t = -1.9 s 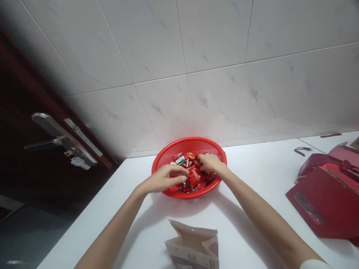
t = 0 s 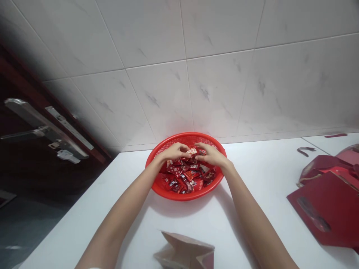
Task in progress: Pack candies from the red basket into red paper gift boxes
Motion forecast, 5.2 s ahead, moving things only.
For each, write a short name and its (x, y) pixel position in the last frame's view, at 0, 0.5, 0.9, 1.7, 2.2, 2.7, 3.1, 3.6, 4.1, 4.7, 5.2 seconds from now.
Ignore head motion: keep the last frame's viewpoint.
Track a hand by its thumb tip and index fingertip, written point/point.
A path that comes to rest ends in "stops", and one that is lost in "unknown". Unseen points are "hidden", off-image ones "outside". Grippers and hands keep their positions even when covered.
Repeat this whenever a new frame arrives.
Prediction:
red and yellow snack packet: (193, 154) (193, 154) (193, 154) (193, 154) (193, 153) (190, 141) (188, 148) (182, 145) (184, 150) (187, 151) (187, 151)
left hand: (191, 157)/(191, 157) (182, 156)/(182, 159) (185, 162)/(186, 161) (179, 155)/(183, 155) (191, 158)/(189, 153) (186, 144)/(186, 141) (186, 145)/(185, 144) (185, 139)/(186, 137) (180, 149)/(185, 148) (182, 162)/(180, 158) (180, 154)/(178, 153)
right hand: (196, 158)/(191, 146) (197, 144)/(207, 148) (202, 143)/(210, 146) (199, 161)/(202, 153) (198, 153)/(202, 151) (198, 148)/(203, 148) (199, 146)/(203, 147) (200, 146)/(202, 148) (201, 149)/(202, 148) (201, 150)/(199, 148) (200, 149)/(198, 147)

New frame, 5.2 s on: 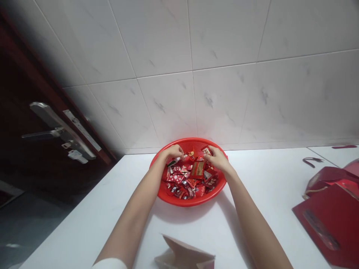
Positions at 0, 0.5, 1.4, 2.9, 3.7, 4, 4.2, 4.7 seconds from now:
red and yellow snack packet: (190, 155) (190, 155) (200, 154) (197, 154) stops
left hand: (183, 159)/(181, 157) (188, 155)/(188, 154) (193, 165)/(197, 167) (204, 150)/(194, 154) (200, 185)/(194, 180) (192, 185)/(194, 178) (187, 160)/(191, 157) (183, 195)/(187, 186)
right hand: (203, 155)/(202, 153) (206, 152)/(205, 150) (207, 150)/(207, 147) (203, 150)/(204, 147) (206, 147)/(205, 144) stops

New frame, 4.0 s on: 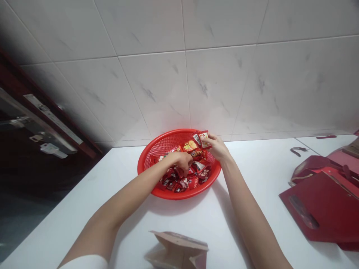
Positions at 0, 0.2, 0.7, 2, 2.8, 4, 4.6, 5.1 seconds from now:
left hand: (185, 177)/(187, 171) (180, 152)/(184, 149) (176, 187)/(180, 178) (189, 141)/(190, 133) (191, 139)/(190, 141) (177, 156)/(186, 146) (158, 181)/(162, 183) (166, 179)/(162, 183)

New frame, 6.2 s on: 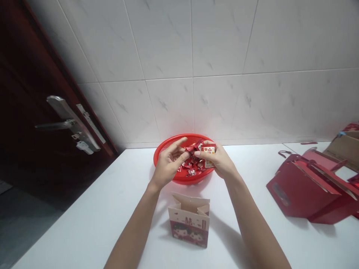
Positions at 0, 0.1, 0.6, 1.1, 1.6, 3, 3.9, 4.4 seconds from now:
red paper gift box with cartoon couple: (190, 221) (190, 221) (190, 221) (198, 215) (200, 218) (201, 189) (193, 192) (194, 192)
handful of red wrapped candies: (202, 153) (201, 156) (217, 155) (200, 190) (205, 205) (200, 187) hidden hidden
left hand: (190, 153)/(188, 138) (191, 157)/(188, 139) (180, 202)/(183, 207) (187, 217)/(192, 201) (193, 220)/(189, 212) (192, 188)/(198, 181) (182, 178)/(180, 181) (187, 183)/(183, 187)
right hand: (194, 152)/(196, 147) (192, 156)/(194, 151) (203, 159)/(206, 151) (198, 198)/(195, 199) (200, 212)/(191, 211) (218, 198)/(208, 169) (201, 183)/(203, 183) (197, 179)/(208, 182)

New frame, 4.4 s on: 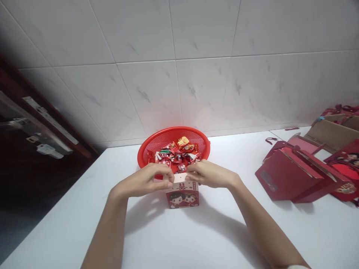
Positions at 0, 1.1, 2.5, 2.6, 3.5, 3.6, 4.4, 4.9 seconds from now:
red paper gift box with cartoon couple: (183, 191) (183, 192) (254, 176) (264, 175) (276, 173) (281, 172) stops
left hand: (174, 184)/(170, 188) (184, 180)/(179, 185) (173, 169)/(175, 161) (172, 168)/(173, 161) (140, 159)/(143, 155) (144, 159)/(147, 155) (156, 156)/(161, 155) (163, 170)/(171, 155)
right hand: (186, 178)/(197, 180) (192, 182)/(190, 182) (267, 173)/(270, 181) (278, 172)/(279, 179) (270, 161)/(280, 150) (249, 164)/(250, 154) (183, 144)/(182, 144) (182, 144)/(183, 144)

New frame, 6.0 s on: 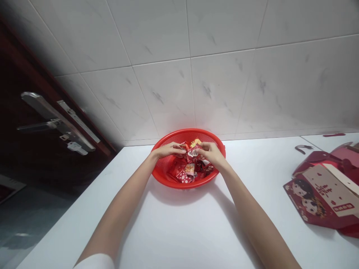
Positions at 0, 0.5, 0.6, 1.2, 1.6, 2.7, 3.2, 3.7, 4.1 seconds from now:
red and yellow snack packet: (196, 143) (196, 143) (196, 143) (196, 143) (196, 143) (196, 143) (196, 143) (182, 150) hidden
small bunch of red and white candies: (194, 152) (196, 152) (196, 151) (202, 148) (203, 147) (207, 144) (211, 142) stops
cream and orange candy packet: (190, 169) (190, 169) (190, 169) (187, 157) (175, 144) (173, 147) hidden hidden hidden
left hand: (188, 154)/(186, 157) (188, 155)/(181, 160) (186, 165)/(184, 164) (182, 160)/(177, 160) (170, 141)/(173, 144) (182, 163)/(187, 158) (197, 148)/(194, 136) (178, 155)/(182, 151) (201, 162)/(197, 158)
right hand: (194, 150)/(195, 150) (196, 146)/(198, 148) (197, 144)/(199, 148) (200, 144)/(201, 146) (201, 147)/(203, 143) (204, 144)/(206, 140) (210, 138)/(214, 137) stops

